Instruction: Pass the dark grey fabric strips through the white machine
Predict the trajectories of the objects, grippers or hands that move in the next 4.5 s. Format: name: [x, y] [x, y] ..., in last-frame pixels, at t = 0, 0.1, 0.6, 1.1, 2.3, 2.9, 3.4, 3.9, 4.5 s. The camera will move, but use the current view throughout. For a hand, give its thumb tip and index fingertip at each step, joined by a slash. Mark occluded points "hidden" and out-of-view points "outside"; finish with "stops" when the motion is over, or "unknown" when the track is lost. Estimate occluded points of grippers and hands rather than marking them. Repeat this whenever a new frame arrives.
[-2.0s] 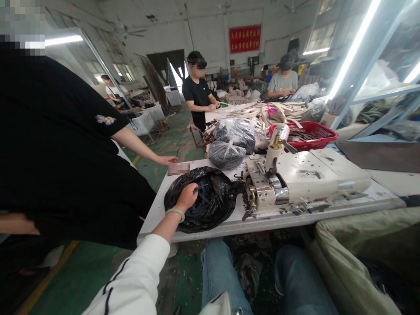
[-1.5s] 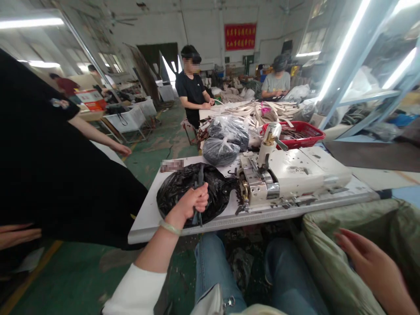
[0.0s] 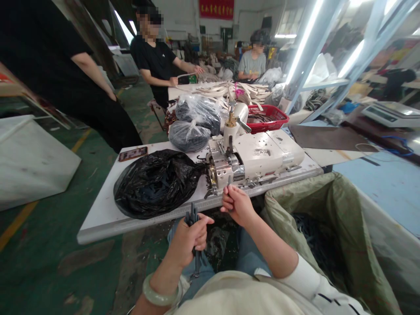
bunch of dark grey fabric strips: [196, 236] [188, 237] [180, 238] [192, 239] [190, 235] [173, 234] [170, 235] [174, 236] [197, 239]
dark grey fabric strip: [230, 186] [233, 179] [231, 168] hidden hidden hidden hidden hidden hidden
dark grey fabric strip: hidden hidden hidden hidden [222, 224] [225, 197] [230, 168] hidden hidden
left hand: [210, 218]/[209, 223] [202, 217]/[203, 224] [194, 218]/[195, 227] [206, 224]/[209, 220] [211, 223]/[205, 227] [185, 209]/[187, 218] [183, 214]/[186, 221] [187, 209]/[192, 220] [206, 207]/[209, 226]
right hand: [230, 184]/[226, 193] [232, 172]/[230, 183] [230, 165]/[232, 169] [315, 200]/[330, 201] [232, 216]/[224, 216] [223, 198]/[223, 201] [228, 164]/[231, 170] unknown

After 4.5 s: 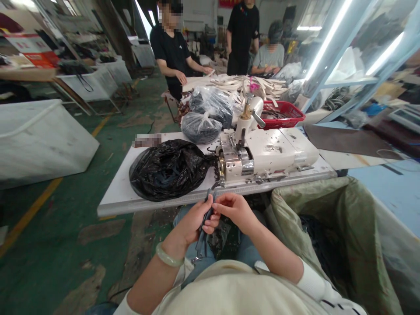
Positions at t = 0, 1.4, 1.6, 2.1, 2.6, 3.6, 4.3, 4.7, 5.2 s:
bunch of dark grey fabric strips: [205, 222] [203, 217] [205, 219] [193, 217] [199, 219] [199, 222] [188, 220] [189, 221] [200, 219]
dark grey fabric strip: hidden [226, 195] [227, 188] [240, 162] hidden hidden hidden hidden hidden
dark grey fabric strip: hidden hidden hidden hidden hidden [223, 197] [239, 164] [240, 161] hidden
left hand: [215, 194]/[217, 212] [220, 204]/[214, 208] [221, 204]/[218, 211] [201, 195]/[206, 201] [211, 198]/[216, 203] [220, 211]/[212, 212] [205, 206]/[203, 210] [205, 205]/[204, 210] [203, 191]/[216, 206]
right hand: [212, 206]/[215, 208] [228, 191]/[223, 192] [229, 182]/[227, 191] [238, 157]/[240, 164] [308, 185]/[311, 189] [227, 194]/[221, 196] [236, 161]/[237, 168] [239, 156]/[240, 162] [307, 184]/[317, 185]

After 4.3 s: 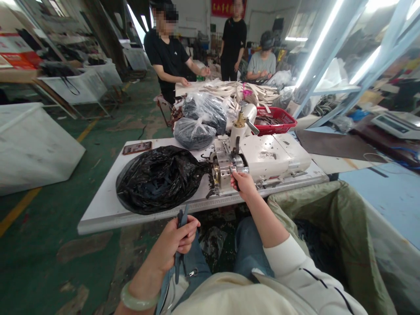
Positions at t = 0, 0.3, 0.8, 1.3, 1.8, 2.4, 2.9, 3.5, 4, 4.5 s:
bunch of dark grey fabric strips: [180, 240] [181, 240] [193, 237] [193, 248] [197, 236] [186, 234] [195, 238] [189, 254] [198, 241] [193, 243]
dark grey fabric strip: hidden hidden hidden [211, 217] [232, 178] [238, 168] hidden hidden hidden hidden
dark grey fabric strip: hidden hidden hidden hidden hidden hidden hidden [210, 219] [220, 213] [223, 211]
left hand: [200, 222]/[197, 226] [200, 221]/[198, 226] [197, 205]/[211, 221] [209, 215]/[214, 227] [211, 219]/[211, 229] [200, 218]/[201, 227] [193, 202]/[215, 222] [202, 219]/[206, 235] [215, 222]/[207, 230] [212, 227]/[212, 228]
right hand: [231, 170]/[232, 177] [234, 164]/[235, 170] [303, 192]/[313, 192] [222, 196]/[218, 199] [230, 171]/[230, 179] [239, 164]/[240, 169] [287, 199]/[288, 198] [226, 195]/[222, 198] [228, 201]/[221, 201] [229, 198]/[222, 201]

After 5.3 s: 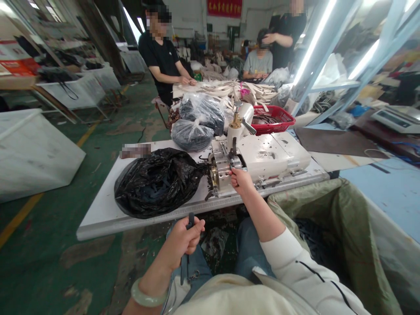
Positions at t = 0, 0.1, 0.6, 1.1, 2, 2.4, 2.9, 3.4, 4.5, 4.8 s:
bunch of dark grey fabric strips: [188, 243] [185, 242] [191, 238] [193, 255] [195, 231] [177, 244] [175, 250] [200, 229] [187, 218] [188, 218]
dark grey fabric strip: hidden hidden hidden [212, 225] [211, 220] [232, 172] [248, 173] hidden hidden hidden
left hand: [205, 220]/[200, 229] [203, 219]/[197, 229] [188, 204]/[206, 228] [203, 213]/[218, 236] [211, 219]/[205, 226] [192, 212]/[189, 226] [188, 213]/[188, 227] [201, 201]/[211, 205] [204, 215]/[202, 216] [203, 216]/[208, 216]
right hand: [231, 166]/[232, 172] [232, 165]/[233, 171] [298, 196]/[309, 197] [221, 204]/[217, 209] [213, 214]/[218, 225] [230, 166]/[231, 174] [249, 168]/[246, 172] [249, 216]/[246, 220] [217, 229]/[208, 239] [215, 234]/[211, 237]

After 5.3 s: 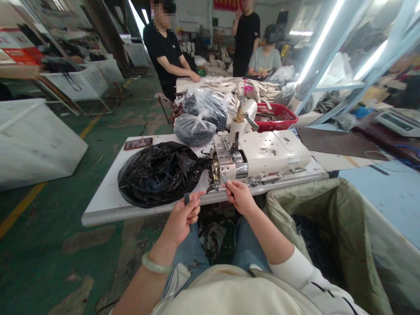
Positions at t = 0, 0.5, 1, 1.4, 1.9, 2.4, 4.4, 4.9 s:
bunch of dark grey fabric strips: [186, 203] [178, 208] [191, 208] [207, 218] [212, 213] [223, 196] hidden hidden
dark grey fabric strip: [226, 184] [235, 166] hidden hidden hidden hidden hidden hidden
left hand: [199, 198]/[204, 195] [190, 203]/[193, 203] [179, 190]/[204, 193] [202, 192]/[218, 212] [202, 203]/[198, 209] [181, 194]/[194, 206] [167, 187]/[168, 183] [163, 174]/[161, 174]
right hand: [226, 180]/[225, 188] [234, 161]/[237, 168] [306, 195]/[326, 199] [211, 207]/[208, 206] [225, 217]/[222, 214] [221, 195]/[223, 199] unknown

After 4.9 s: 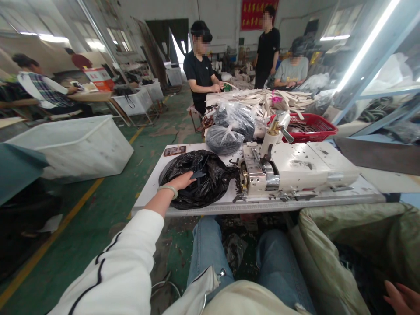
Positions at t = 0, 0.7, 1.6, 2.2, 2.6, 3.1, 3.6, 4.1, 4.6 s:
bunch of dark grey fabric strips: [196, 176] [182, 163] [214, 212] [220, 211] [220, 209] [207, 212] [212, 213] [235, 224] [227, 225]
dark grey fabric strip: hidden hidden [236, 213] [246, 227] [249, 201] [266, 174] [297, 185] hidden hidden
left hand: [196, 179]/[195, 178] [178, 145]/[184, 158] [229, 206]/[226, 206] [237, 208]/[237, 210] [238, 202]/[237, 206] [220, 205]/[219, 210] [224, 204]/[225, 209] [247, 217]/[251, 219] [241, 219]/[241, 223]

